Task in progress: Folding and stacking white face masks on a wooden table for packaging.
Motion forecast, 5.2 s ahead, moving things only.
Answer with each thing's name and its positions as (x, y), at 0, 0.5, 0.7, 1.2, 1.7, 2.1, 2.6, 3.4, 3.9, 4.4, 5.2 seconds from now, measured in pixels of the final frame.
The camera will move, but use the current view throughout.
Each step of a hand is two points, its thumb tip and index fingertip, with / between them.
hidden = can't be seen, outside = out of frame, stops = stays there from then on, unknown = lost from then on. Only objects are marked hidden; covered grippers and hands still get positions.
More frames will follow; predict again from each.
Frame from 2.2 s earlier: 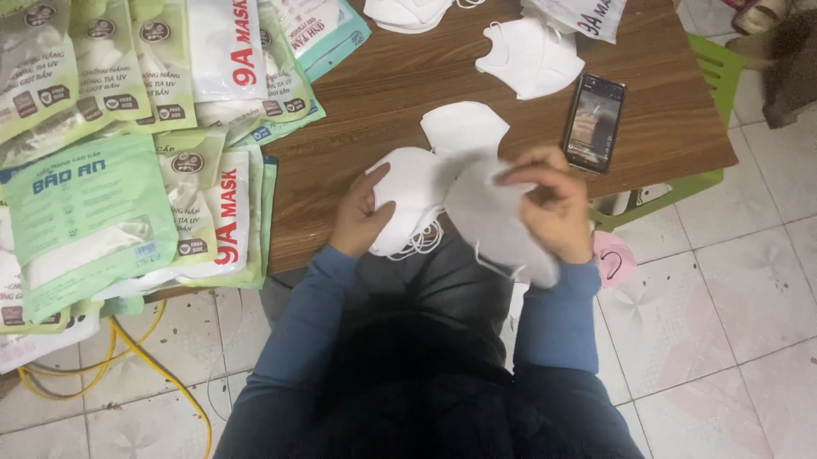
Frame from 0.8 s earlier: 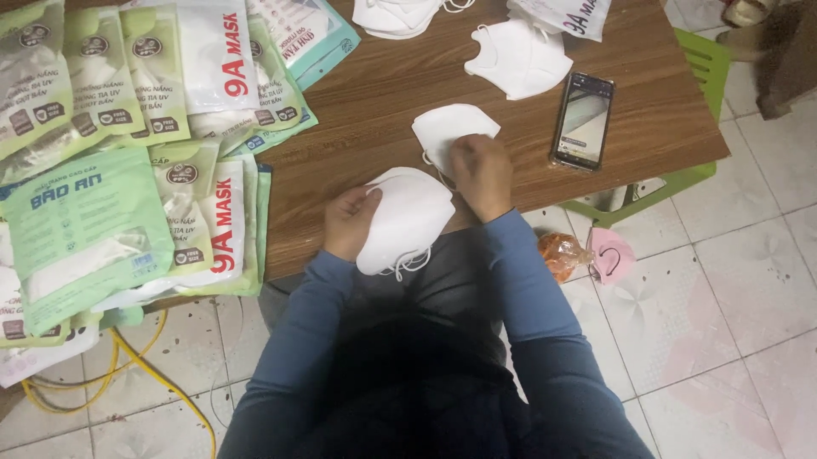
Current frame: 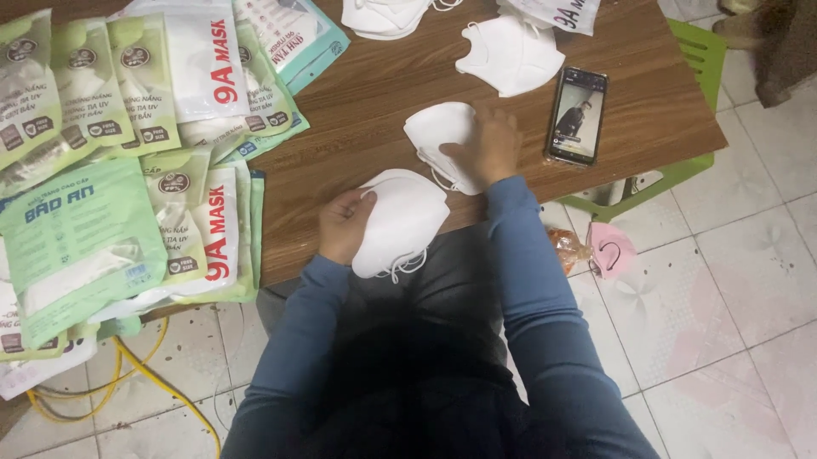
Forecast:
stack of folded white masks: (400, 222) (399, 220) (399, 217) (383, 233) (389, 224) (391, 225) (395, 220) (398, 216) (396, 211) (387, 224) (392, 218)
white face mask: (446, 143) (435, 155) (455, 143) (390, 209) (394, 215) (398, 217) (396, 215) hidden hidden hidden hidden
white face mask: (447, 144) (447, 144) (447, 144) (447, 144) (447, 144) (447, 144) (447, 144) (446, 158) (439, 170) (389, 211) (394, 214)
right hand: (442, 147)/(474, 113) (448, 157)/(452, 113) (460, 153)/(493, 106) (387, 191)/(388, 151) (405, 176)/(406, 163) (404, 179)/(408, 172) (409, 165)/(411, 160) (459, 146)/(473, 135) (459, 146)/(453, 129) (387, 188)/(395, 150) (403, 164)/(405, 161)

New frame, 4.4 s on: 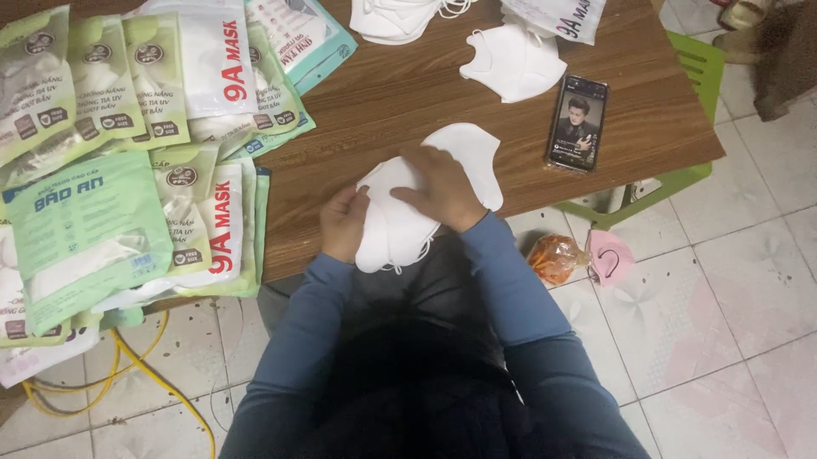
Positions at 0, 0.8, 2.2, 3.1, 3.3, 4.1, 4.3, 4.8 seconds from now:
stack of folded white masks: (389, 224) (395, 219) (393, 222) (397, 209) (399, 209) (400, 206) (400, 206) (395, 201)
white face mask: (470, 157) (470, 157) (406, 193) hidden hidden hidden hidden hidden
loose bunch of white masks: hidden hidden hidden hidden hidden outside outside (421, 102)
left hand: (363, 190)/(370, 188) (369, 191)/(372, 192) (367, 187)/(371, 185) (372, 198)/(379, 190) (383, 203)/(379, 187) (385, 198)/(383, 183) (385, 198)/(384, 184) (378, 192)/(377, 176)
right hand: (391, 188)/(399, 151) (407, 165)/(410, 162) (406, 172)/(423, 136) (459, 135)/(461, 114) (441, 119)/(439, 100) (420, 11)/outside outside (456, 135)/(457, 116)

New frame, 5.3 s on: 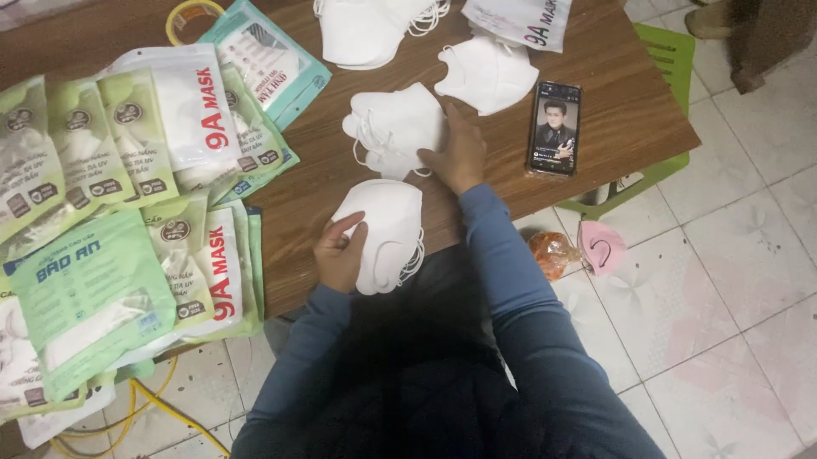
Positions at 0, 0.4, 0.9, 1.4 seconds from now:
loose bunch of white masks: (396, 129) (403, 132) (402, 135) (372, 131)
white face mask: hidden hidden (421, 117) (410, 138)
right hand: (419, 152)/(450, 104) (432, 124)/(456, 93) (441, 130)/(451, 103) (455, 117)/(452, 111)

